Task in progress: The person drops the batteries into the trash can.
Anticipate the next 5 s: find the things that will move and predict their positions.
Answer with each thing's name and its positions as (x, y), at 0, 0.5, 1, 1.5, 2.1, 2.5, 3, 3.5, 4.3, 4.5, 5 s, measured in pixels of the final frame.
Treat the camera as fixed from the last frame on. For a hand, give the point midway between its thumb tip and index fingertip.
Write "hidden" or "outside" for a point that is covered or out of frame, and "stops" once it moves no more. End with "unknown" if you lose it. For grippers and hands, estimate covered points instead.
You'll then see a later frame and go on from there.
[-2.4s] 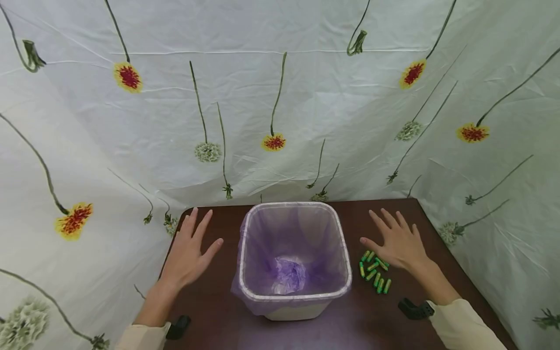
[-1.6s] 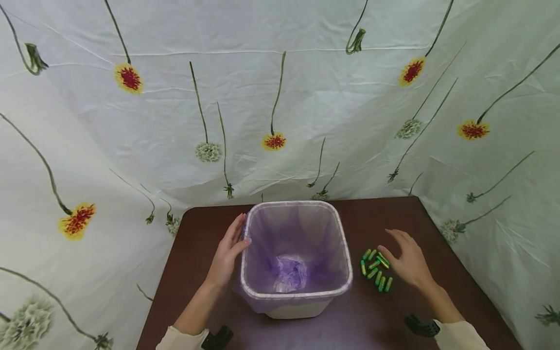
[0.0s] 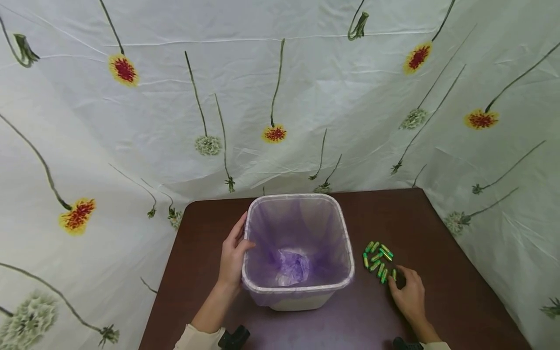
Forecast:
green and gold battery: (394, 275) (397, 274) (398, 273) (400, 264) (393, 247) (384, 230) (364, 214) (335, 209) (306, 207) (303, 207) (295, 210)
right hand: (381, 272) (385, 272) (386, 271) (390, 264) (382, 247) (372, 231) (352, 215) (323, 210) (294, 209) (290, 210) (282, 213)

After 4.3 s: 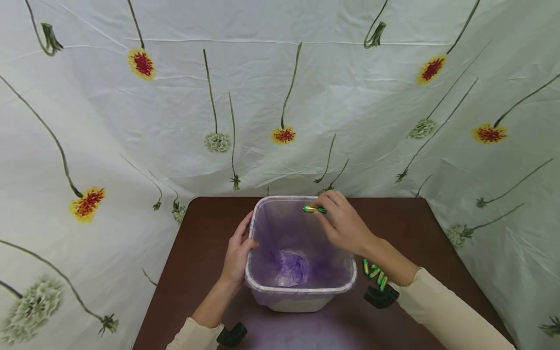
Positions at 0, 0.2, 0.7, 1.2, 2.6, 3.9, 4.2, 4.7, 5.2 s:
green and gold battery: (313, 209) (310, 209) (302, 211) (298, 215) (294, 268) stops
right hand: (301, 211) (298, 211) (289, 213) (291, 209) (322, 211) (357, 233) (359, 240) (365, 254) (373, 269)

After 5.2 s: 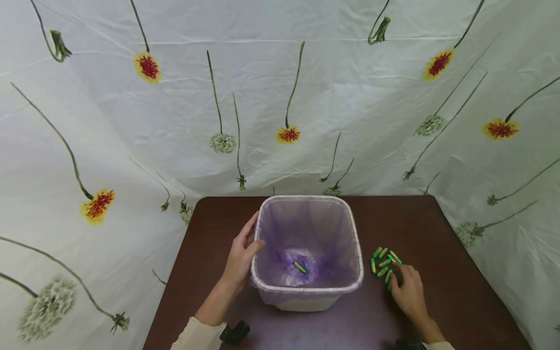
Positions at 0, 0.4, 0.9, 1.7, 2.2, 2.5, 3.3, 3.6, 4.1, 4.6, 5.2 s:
green and gold battery: (390, 285) (391, 282) (403, 283) (403, 276) (401, 269) (394, 260) (384, 245) (382, 238) (373, 224) (357, 213) (333, 206)
right hand: (380, 269) (383, 274) (388, 279) (386, 271) (385, 265) (382, 259) (368, 243) (366, 238) (360, 226) (343, 215) (317, 209)

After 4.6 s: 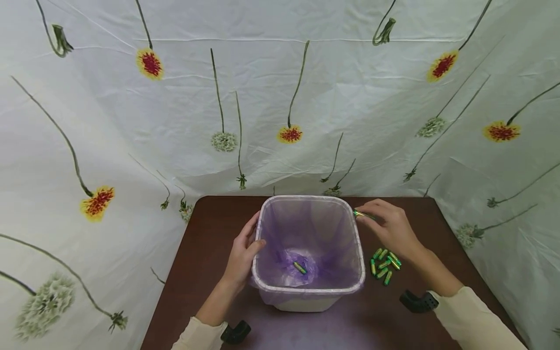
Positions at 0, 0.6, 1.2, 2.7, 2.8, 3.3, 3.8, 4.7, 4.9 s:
green and gold battery: (359, 214) (335, 207) (315, 256) stops
right hand: (345, 216) (319, 209) (309, 205) (351, 216) (352, 218) (361, 225) (369, 235) (379, 269) (377, 272)

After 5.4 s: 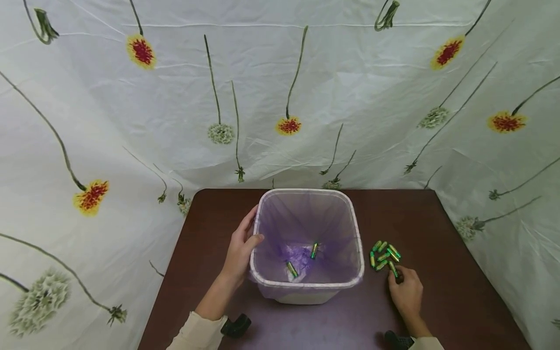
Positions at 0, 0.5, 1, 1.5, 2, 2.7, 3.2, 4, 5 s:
green and gold battery: (394, 269) (399, 267) (399, 265) (395, 252) (390, 243) (383, 227) (375, 213) (331, 199) (302, 276)
right hand: (382, 270) (387, 267) (387, 264) (382, 253) (378, 242) (370, 226) (362, 214) (319, 202) (310, 197)

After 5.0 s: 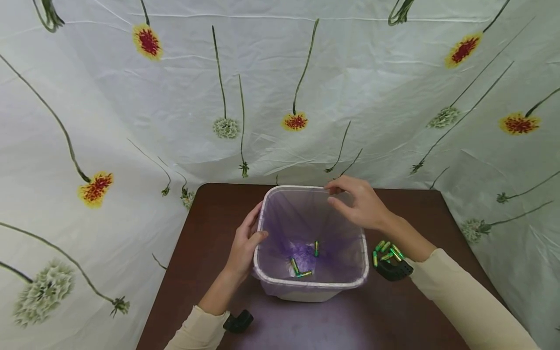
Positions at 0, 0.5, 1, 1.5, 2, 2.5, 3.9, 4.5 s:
right hand: (316, 195) (329, 200) (346, 202) (363, 208) (371, 218) (375, 233) (374, 267) (376, 268)

